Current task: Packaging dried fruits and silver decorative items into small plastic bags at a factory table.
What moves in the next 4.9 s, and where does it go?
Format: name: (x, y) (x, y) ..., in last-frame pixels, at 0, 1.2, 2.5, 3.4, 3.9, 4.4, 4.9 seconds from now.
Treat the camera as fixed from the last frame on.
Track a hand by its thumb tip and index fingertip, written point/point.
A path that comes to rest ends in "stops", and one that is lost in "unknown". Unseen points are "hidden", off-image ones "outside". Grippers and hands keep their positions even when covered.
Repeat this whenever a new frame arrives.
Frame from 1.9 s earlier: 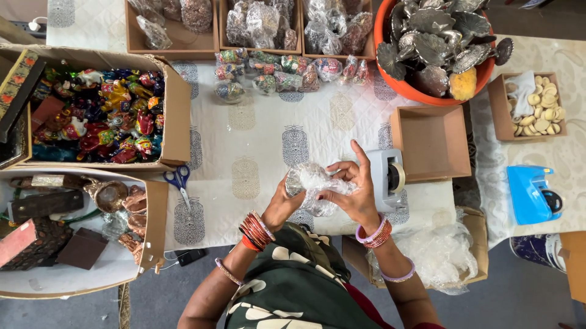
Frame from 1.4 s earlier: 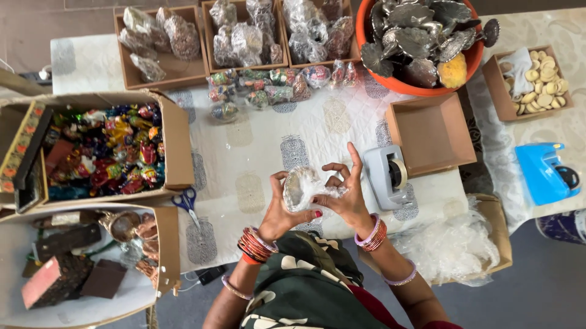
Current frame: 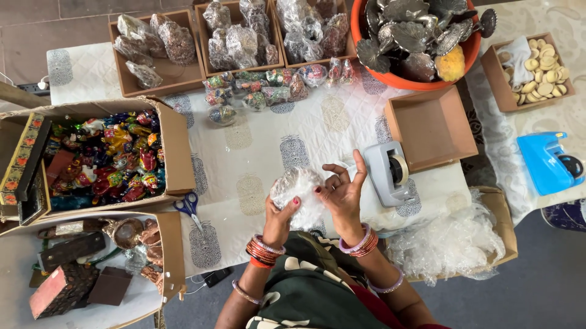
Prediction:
plastic-wrapped round silver dish: (296, 192) (286, 190) (292, 194) (284, 189) (294, 184) (327, 182) (296, 184)
left hand: (299, 199)/(293, 177) (303, 192)/(283, 179) (308, 199)/(289, 183) (292, 190)/(287, 175) (270, 194)/(281, 171) (283, 205)/(277, 178) (286, 180)/(291, 168)
right hand: (314, 190)/(355, 151) (337, 192)/(323, 194) (315, 196)/(320, 184) (327, 176)/(319, 162) (294, 215)/(313, 175) (347, 195)/(320, 174) (314, 194)/(300, 183)

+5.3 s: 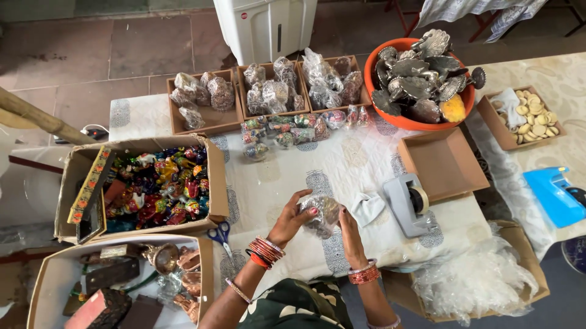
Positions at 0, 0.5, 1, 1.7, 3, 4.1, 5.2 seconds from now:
plastic-wrapped round silver dish: (320, 215) (323, 209) (339, 143) (299, 101) (308, 96) (298, 97) (300, 92)
left hand: (315, 209)/(315, 193) (319, 205)/(320, 194) (287, 208)/(272, 195) (287, 211)/(273, 199) (284, 210)/(270, 199) (286, 209)/(272, 198) (285, 195)/(270, 186)
right hand: (343, 209)/(330, 203) (332, 209)/(330, 207) (351, 148)/(350, 145) (306, 98)/(304, 97) (305, 107)/(323, 88) (294, 108)/(313, 87) (336, 112)/(330, 99)

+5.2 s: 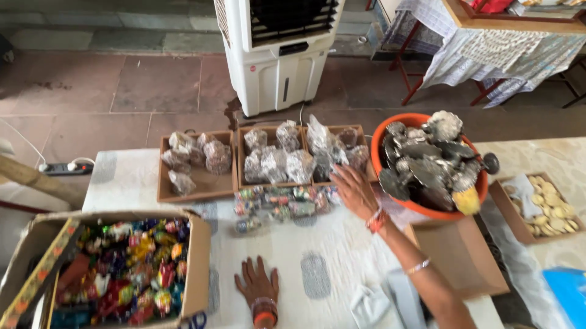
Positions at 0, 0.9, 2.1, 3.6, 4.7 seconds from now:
tall plastic-wrapped silver ornament: (320, 137) (318, 137) (329, 287) (321, 282) (317, 279)
left hand: (274, 273)/(258, 260) (268, 270)/(252, 259) (339, 306)/(316, 268) (322, 288)/(303, 263) (316, 286)/(298, 265)
right hand: (339, 188)/(332, 174) (330, 145)/(319, 127) (345, 291)/(339, 278) (341, 282)/(338, 275) (315, 320)/(314, 297)

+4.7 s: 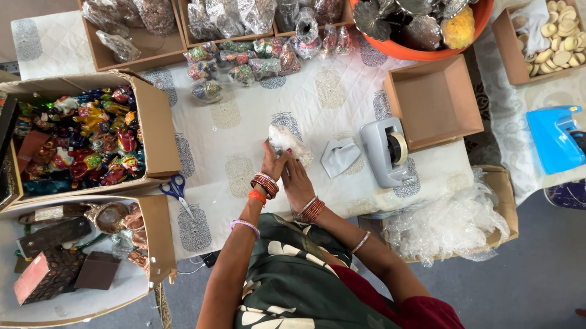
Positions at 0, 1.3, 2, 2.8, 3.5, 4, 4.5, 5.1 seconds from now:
left hand: (288, 152)/(271, 136) (292, 154)/(278, 133) (294, 156)/(277, 136) (295, 158)/(279, 137) (296, 158)/(281, 133) (298, 158)/(281, 134) (297, 161)/(283, 135) (292, 160)/(268, 139)
right hand: (287, 178)/(283, 159) (407, 175)/(404, 172) (405, 184)/(402, 185) (399, 192)/(397, 193) (304, 164)/(299, 158) (298, 156)/(293, 151) (294, 155)/(293, 135) (288, 156)/(292, 121)

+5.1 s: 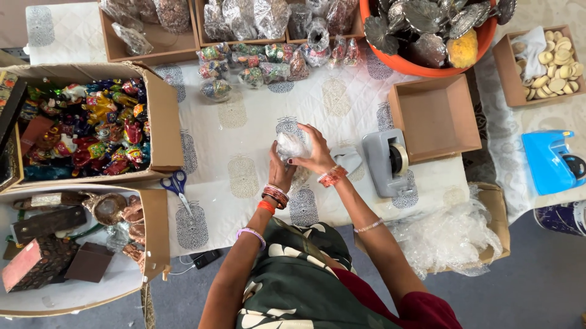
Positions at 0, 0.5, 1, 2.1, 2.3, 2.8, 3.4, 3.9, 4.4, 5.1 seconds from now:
tall plastic-wrapped silver ornament: (292, 146) (299, 160) (312, 163) (332, 47) outside outside outside outside outside (172, 47)
left hand: (295, 163)/(273, 141) (307, 168)/(277, 153) (284, 171)/(279, 163) (266, 131)/(252, 120) (266, 129)/(252, 119) (266, 131)/(253, 120) (266, 133)/(253, 122) (265, 133)/(251, 123) (263, 129)/(250, 120) (224, 111)/(188, 106)
right hand: (292, 159)/(299, 125) (298, 192)/(311, 161) (312, 177)/(328, 156) (334, 61)/(344, 42) outside outside (323, 3)/outside (304, 8)/outside outside (179, 49)/(185, 29)

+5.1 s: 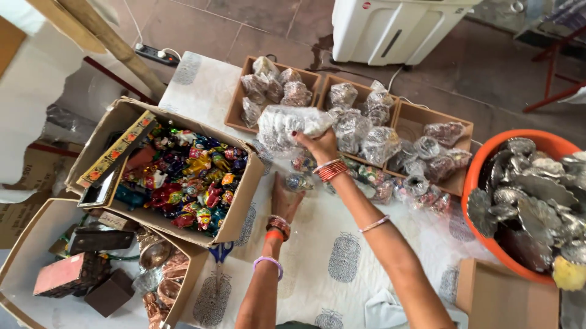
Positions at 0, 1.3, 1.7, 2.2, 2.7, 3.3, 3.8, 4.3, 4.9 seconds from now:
tall plastic-wrapped silver ornament: (291, 128) (266, 146) (280, 154) stops
left hand: (303, 192)/(274, 172) (281, 233)/(269, 215) (281, 236)/(270, 216) (289, 221)/(277, 204) (300, 268)/(298, 245) (311, 236)/(299, 219) stops
right hand: (298, 136)/(310, 117) (265, 159)/(273, 130) (279, 199)/(288, 173) (330, 322)/(333, 301) (346, 265)/(354, 246) (402, 179)/(432, 170) (416, 168)/(432, 162) (405, 168)/(414, 164) (430, 142)/(421, 127)

